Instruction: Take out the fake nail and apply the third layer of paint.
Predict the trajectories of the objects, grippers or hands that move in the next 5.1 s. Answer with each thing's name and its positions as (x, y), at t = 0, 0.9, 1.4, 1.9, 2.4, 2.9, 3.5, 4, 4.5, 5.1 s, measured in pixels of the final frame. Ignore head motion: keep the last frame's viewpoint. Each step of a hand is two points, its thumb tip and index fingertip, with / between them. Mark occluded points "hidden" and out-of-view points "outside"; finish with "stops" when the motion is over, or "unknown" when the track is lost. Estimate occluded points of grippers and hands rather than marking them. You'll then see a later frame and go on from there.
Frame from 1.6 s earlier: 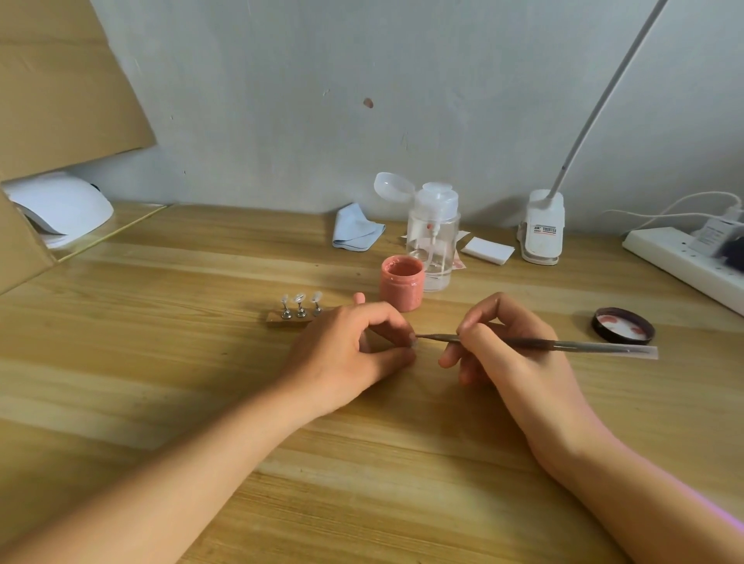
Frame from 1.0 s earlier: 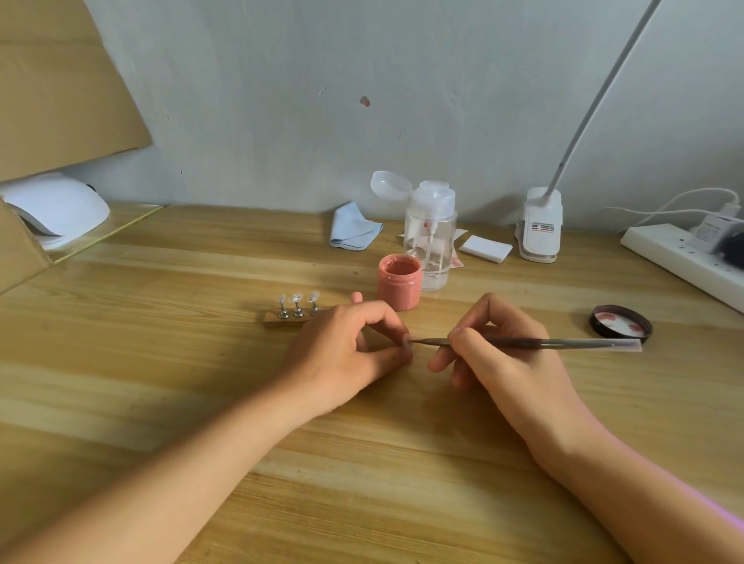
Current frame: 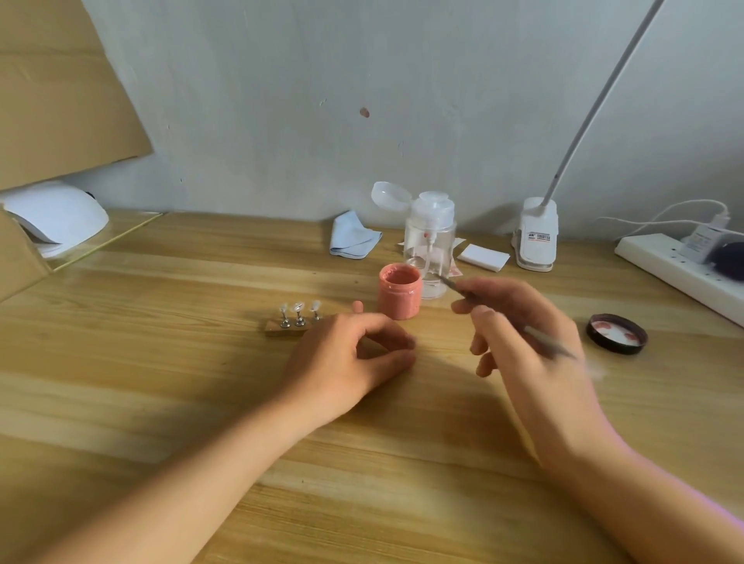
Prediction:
thin nail art brush: (518, 326) (525, 356) (516, 369) (517, 372) (541, 366) (444, 247) (526, 350) (517, 363) (523, 362) (529, 361)
fake nail on metal peg: (410, 345) (405, 338) (408, 341) (410, 339) (409, 341) (406, 330) (408, 338) stops
left hand: (417, 354)/(417, 348) (403, 343)/(415, 344) (406, 346)/(420, 345) (407, 343)/(423, 335) (406, 341)/(421, 339) (406, 338)/(413, 332) (405, 338)/(418, 333) (403, 336)/(416, 332) (405, 336)/(416, 334) (409, 340)/(413, 344)
right hand: (471, 310)/(454, 290) (472, 326)/(466, 326) (448, 353)/(450, 351) (452, 355)/(450, 348) (472, 325)/(476, 319) (422, 253)/(427, 259) (475, 331)/(469, 335) (449, 347)/(450, 346) (461, 352)/(456, 348) (453, 341)/(458, 346)

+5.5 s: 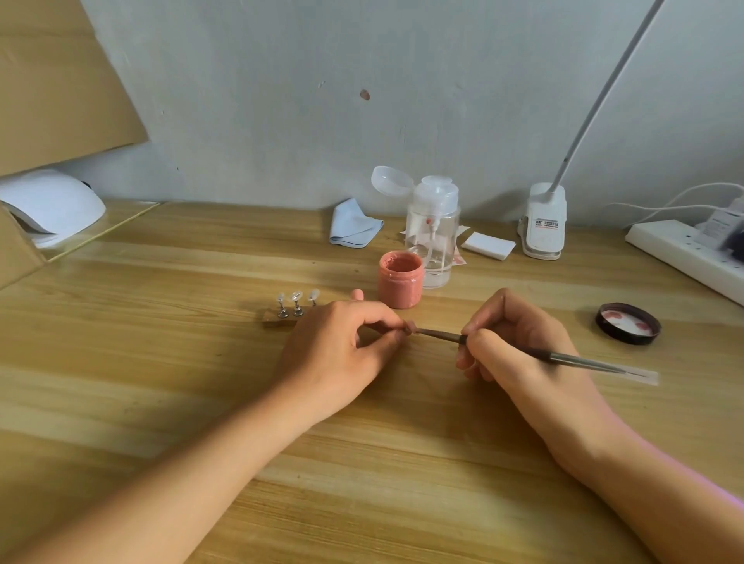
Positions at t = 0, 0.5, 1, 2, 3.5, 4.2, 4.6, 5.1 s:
right hand: (463, 339)/(462, 341) (473, 334)/(469, 338) (461, 328)/(466, 333) (466, 324)/(472, 335) (473, 321)/(479, 324) (466, 327)/(471, 331) (465, 330)/(470, 332) (472, 325)/(476, 333)

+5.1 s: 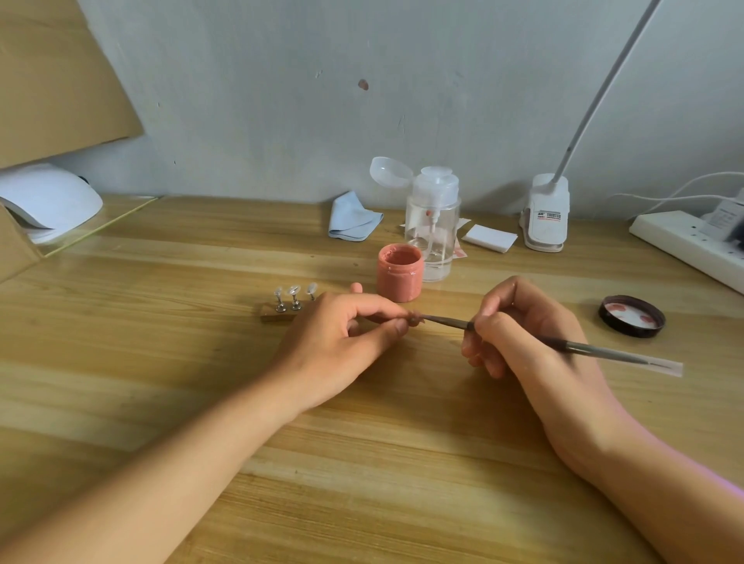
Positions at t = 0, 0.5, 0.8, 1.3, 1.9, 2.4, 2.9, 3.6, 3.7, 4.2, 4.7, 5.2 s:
thin nail art brush: (551, 343) (555, 343) (552, 344) (560, 345) (552, 347) (545, 345) (547, 343) (558, 351) (552, 353) (525, 340) (503, 347) (503, 340)
fake nail on metal peg: (414, 320) (412, 320) (413, 319) (411, 316) (409, 318) (409, 317) (409, 317) (414, 317) (414, 318) (410, 308) (439, 328) (444, 324)
fake nail on metal peg: (312, 290) (312, 290) (312, 290) (312, 290) (312, 290) (312, 290) (312, 290) (312, 290) (312, 290) (312, 290) (312, 290) (348, 310)
wooden nail display stand: (307, 309) (307, 309) (307, 309) (307, 309) (307, 309) (307, 309) (307, 309) (307, 309) (307, 309) (307, 309) (307, 309) (342, 324)
left hand: (405, 319)/(422, 317) (402, 320)/(421, 318) (403, 319)/(422, 315) (406, 319)/(421, 318) (410, 320)/(418, 322) (410, 319)/(416, 322) (414, 318)/(418, 322) (404, 320)/(420, 314) (404, 319)/(419, 312) (407, 319)/(418, 311) (435, 327)/(430, 320) (381, 300)/(387, 273)
right hand: (472, 318)/(477, 326) (482, 325)/(480, 329) (473, 323)/(480, 328) (486, 327)/(482, 327) (477, 327)/(478, 331) (468, 320)/(478, 328) (470, 317)/(482, 325) (479, 330)/(483, 328) (476, 334)/(482, 331) (468, 300)/(460, 292) (438, 345)/(470, 296) (445, 341)/(473, 299)

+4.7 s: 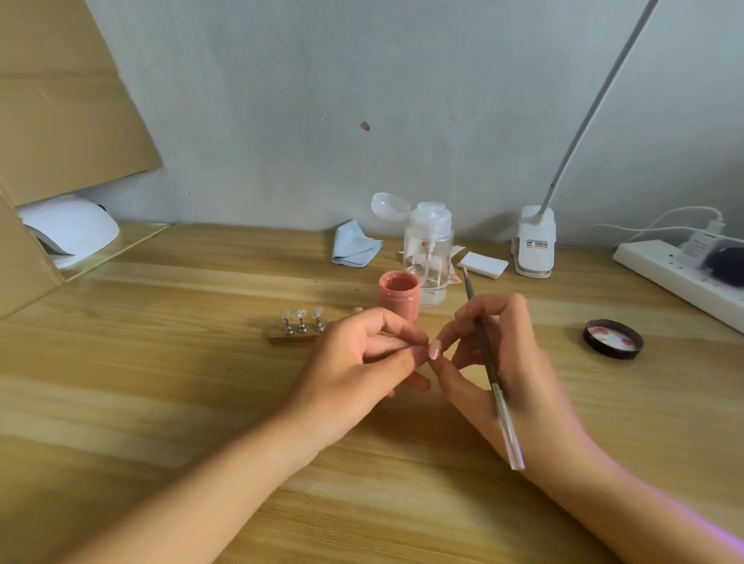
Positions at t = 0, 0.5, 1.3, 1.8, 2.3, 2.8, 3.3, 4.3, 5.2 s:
thin nail art brush: (491, 367) (490, 360) (468, 379) (459, 382) (448, 392) (473, 376) (465, 380) (453, 321) (465, 328)
fake nail on metal peg: (432, 350) (439, 345) (430, 366) (431, 368) (433, 374) (328, 310) (322, 304) stops
fake nail on metal peg: (317, 316) (351, 334) (408, 365) (408, 369) (415, 373) (432, 366) (420, 359) (376, 315) (390, 329)
wooden nail display stand: (316, 334) (347, 347) (400, 370) (402, 373) (406, 376) (314, 327) (308, 326) stops
left hand: (430, 349)/(425, 342) (381, 324)/(387, 300) (395, 378)/(391, 361) (395, 385)/(389, 365) (407, 390)/(394, 363) (314, 335)/(303, 320) (422, 375)/(433, 362) (372, 322)/(384, 341) (388, 333)/(395, 345)
right hand: (433, 365)/(460, 321) (439, 362)/(462, 324) (440, 382)/(435, 349) (442, 382)/(431, 351) (426, 372)/(427, 355) (434, 376)/(447, 340) (425, 368)/(441, 343) (442, 327)/(427, 304) (443, 322)/(431, 313)

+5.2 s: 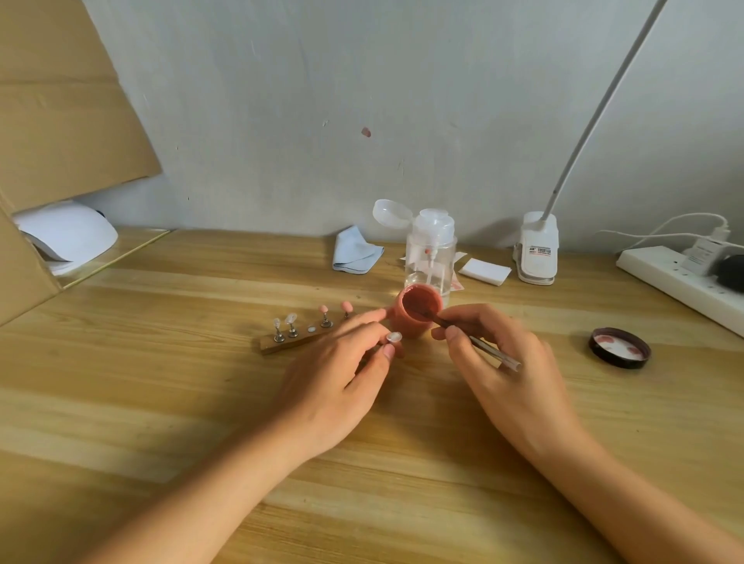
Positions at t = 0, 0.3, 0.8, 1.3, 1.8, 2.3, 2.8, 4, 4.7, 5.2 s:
thin nail art brush: (470, 338) (470, 340) (471, 348) (505, 369) (500, 375) (497, 378) (499, 378) (461, 288) (519, 365) (501, 374)
fake nail on metal peg: (393, 338) (392, 339) (393, 351) (397, 352) (395, 356) (393, 356) (391, 358) (394, 351) stops
left hand: (391, 342)/(398, 354) (387, 345)/(400, 348) (397, 360)/(400, 359) (395, 364)/(392, 361) (396, 361)/(393, 359) (394, 362)/(392, 358) (394, 364)/(390, 358) (393, 360)/(394, 358) stops
right hand: (447, 332)/(435, 323) (446, 335)/(436, 322) (444, 345)/(442, 334) (445, 356)/(449, 359) (438, 365)/(442, 361) (433, 368)/(439, 364) (433, 367)/(441, 366) (440, 283)/(443, 286) (448, 344)/(453, 348) (436, 354)/(444, 361)

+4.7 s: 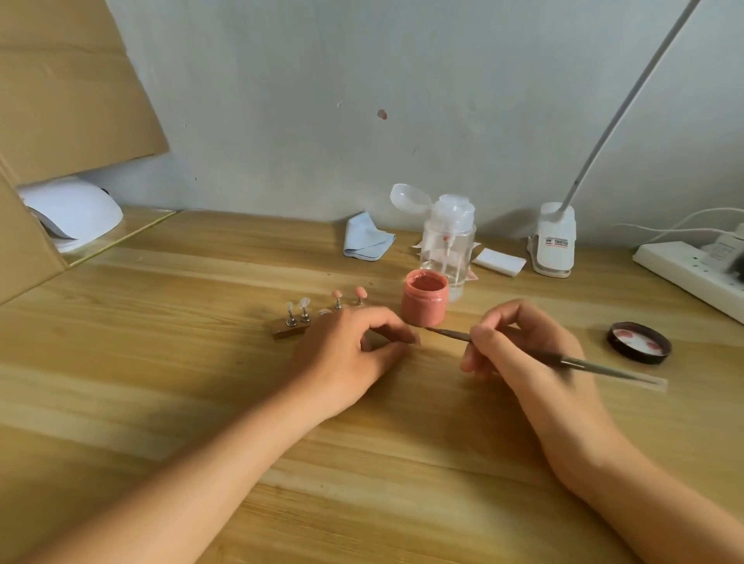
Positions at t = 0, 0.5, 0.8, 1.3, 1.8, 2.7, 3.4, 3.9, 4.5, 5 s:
thin nail art brush: (544, 357) (524, 366) (522, 371) (525, 367) (526, 367) (528, 361) (523, 365) (535, 366) (516, 375) (546, 367)
right hand: (469, 334)/(475, 338) (456, 344)/(464, 351) (454, 353)/(461, 355) (459, 341)/(470, 348) (456, 345)/(465, 352) (463, 332)/(470, 350) (456, 340)/(466, 351) (461, 337)/(472, 344) (448, 354)/(459, 356) (475, 328)/(490, 327)

